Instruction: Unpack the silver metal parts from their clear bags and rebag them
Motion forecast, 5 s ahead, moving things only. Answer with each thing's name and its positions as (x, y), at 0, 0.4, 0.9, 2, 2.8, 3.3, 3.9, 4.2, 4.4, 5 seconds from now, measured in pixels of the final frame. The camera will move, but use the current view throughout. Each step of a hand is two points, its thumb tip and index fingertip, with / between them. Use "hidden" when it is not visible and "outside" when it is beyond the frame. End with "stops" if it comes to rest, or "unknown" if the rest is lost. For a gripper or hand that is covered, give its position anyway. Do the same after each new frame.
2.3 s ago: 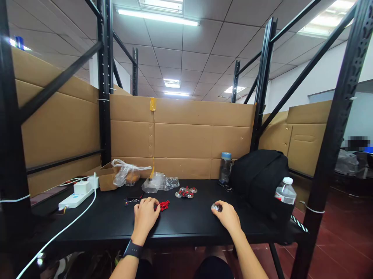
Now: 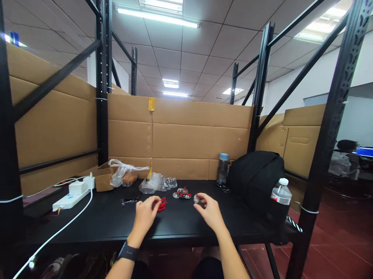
silver metal disc: (197, 199) (213, 208) hidden hidden hidden hidden hidden hidden hidden hidden
silver metal disc: hidden (187, 195) (183, 192) (173, 204) (211, 207) hidden hidden hidden hidden hidden
silver metal disc: hidden hidden hidden (188, 196) (188, 196) (187, 199) (176, 205) (174, 204) (175, 204) (213, 209)
left hand: (162, 202)/(163, 203) (158, 206)/(159, 207) (156, 205)/(159, 206) (174, 209)/(175, 208) (158, 204)/(157, 205) (156, 203)/(158, 205) (177, 208)/(178, 207) (175, 206)/(175, 208) (173, 207)/(173, 209) (155, 204)/(156, 205)
right hand: (196, 206)/(196, 197) (212, 212)/(212, 207) (184, 196)/(182, 198) (171, 210)/(176, 202) (209, 210)/(209, 205) (192, 198)/(189, 197) (178, 201)/(178, 205) (176, 203)/(177, 205) (175, 207)/(179, 204) (213, 211)/(212, 208)

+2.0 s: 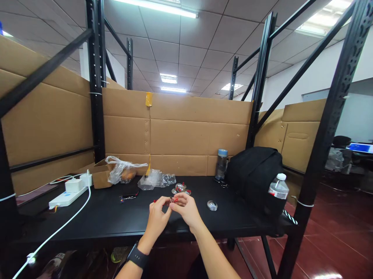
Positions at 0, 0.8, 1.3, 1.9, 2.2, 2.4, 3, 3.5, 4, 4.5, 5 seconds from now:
silver metal disc: (173, 200) (210, 202) hidden hidden hidden hidden hidden hidden hidden hidden hidden
silver metal disc: (188, 192) (188, 192) (186, 195) (176, 201) (174, 200) (174, 201) (212, 204) hidden hidden hidden hidden
silver metal disc: hidden hidden hidden (181, 187) (181, 187) (181, 187) (181, 187) (181, 187) (179, 186) (181, 208) (213, 201)
left hand: (173, 205)/(174, 204) (157, 200)/(156, 201) (155, 200)/(157, 201) (177, 204)/(177, 204) (174, 203)/(174, 204) (172, 203)/(172, 205) (154, 200)/(155, 202) (154, 201)/(156, 201) (154, 200)/(158, 199) (182, 208)/(183, 208) (156, 202)/(157, 205)
right hand: (170, 206)/(175, 198) (208, 205)/(208, 200) (191, 194)/(188, 193) (177, 198)/(177, 201) (175, 199)/(176, 201) (175, 203)/(178, 200) (212, 207)/(211, 203) (204, 203)/(203, 195) (182, 192)/(180, 192) (185, 207)/(183, 203) (215, 197)/(216, 194)

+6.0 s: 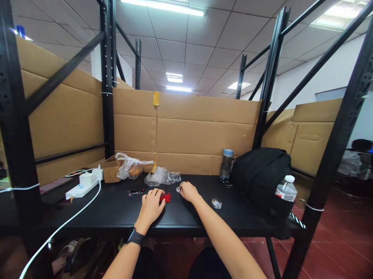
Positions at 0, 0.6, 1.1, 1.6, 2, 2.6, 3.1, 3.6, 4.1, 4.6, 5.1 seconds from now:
silver metal disc: (179, 189) (181, 191) (168, 198) (203, 193) (217, 202) hidden hidden hidden hidden hidden hidden
silver metal disc: (184, 185) (184, 185) (184, 185) (184, 185) (184, 185) (183, 184) (181, 196) (177, 204) (180, 203) (201, 194) (216, 202)
left hand: (163, 199)/(164, 196) (165, 202)/(166, 199) (165, 200)/(166, 199) (164, 199)/(164, 201) (163, 198)/(164, 199) (158, 198)/(161, 199) (165, 198)/(170, 199) (178, 205)/(179, 206) (180, 203)/(181, 202) (169, 200)/(169, 202) (163, 201)/(163, 202)
right hand: (181, 192)/(179, 190) (185, 191)/(184, 192) (167, 195)/(169, 198) (201, 196)/(201, 192) (215, 203)/(214, 200) (181, 191)/(180, 186) (183, 196)/(183, 193) (181, 203)/(180, 200) (179, 210)/(181, 202) (198, 200)/(201, 193) (214, 203)/(215, 201)

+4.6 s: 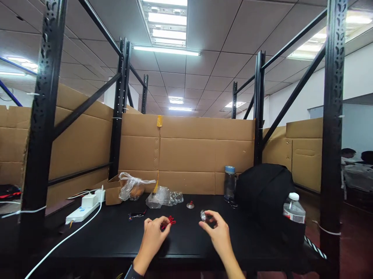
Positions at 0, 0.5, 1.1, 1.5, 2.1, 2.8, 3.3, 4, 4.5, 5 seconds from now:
silver metal disc: (204, 215) (221, 225) hidden hidden hidden hidden hidden hidden hidden hidden
silver metal disc: (191, 205) (191, 205) (191, 211) (191, 215) (192, 227) (180, 224) (181, 227) (221, 225) hidden hidden
left hand: (171, 224)/(171, 226) (164, 225)/(165, 227) (164, 230)/(167, 223) (165, 226)/(167, 219) (176, 238)/(180, 236) (179, 228)/(181, 225) (181, 234)/(181, 232) (163, 222)/(165, 220) (165, 229)/(165, 214) (171, 225)/(175, 220)
right hand: (201, 223)/(204, 215) (220, 227)/(220, 225) (188, 211)/(187, 202) (192, 220)/(190, 217) (195, 230)/(192, 227) (181, 223)/(182, 226) (179, 236)/(185, 229) (219, 228)/(218, 224) (223, 233)/(219, 224) (218, 228)/(215, 223)

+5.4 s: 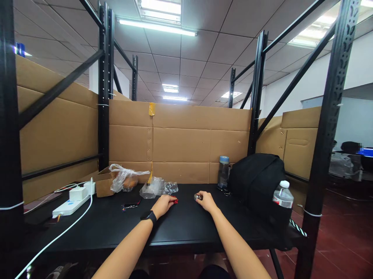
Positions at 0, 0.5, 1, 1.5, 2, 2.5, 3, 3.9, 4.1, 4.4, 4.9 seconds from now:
left hand: (173, 203)/(178, 200) (169, 209)/(165, 199) (170, 210)/(166, 200) (170, 210)/(166, 200) (170, 209)/(166, 199) (169, 210)/(165, 200) (168, 209)/(165, 198) (173, 208)/(172, 211) (178, 198)/(177, 202) (180, 185)/(181, 186) (183, 188)/(184, 190)
right hand: (199, 201)/(197, 197) (201, 206)/(208, 198) unknown

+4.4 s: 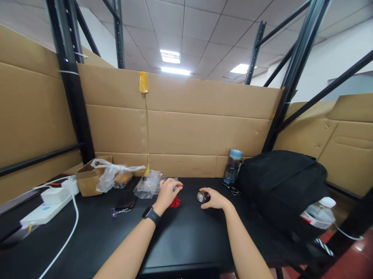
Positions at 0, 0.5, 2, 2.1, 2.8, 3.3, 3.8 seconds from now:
stack of silver metal discs: (203, 197) (202, 195) (201, 196) (201, 194) (190, 192) stops
left hand: (182, 186)/(183, 186) (186, 192)/(187, 193) stops
right hand: (202, 207)/(199, 190) (201, 200)/(200, 189) (200, 198)/(200, 193) (200, 198)/(200, 193) (188, 197)/(187, 186) (187, 198)/(187, 188) (188, 195)/(188, 194)

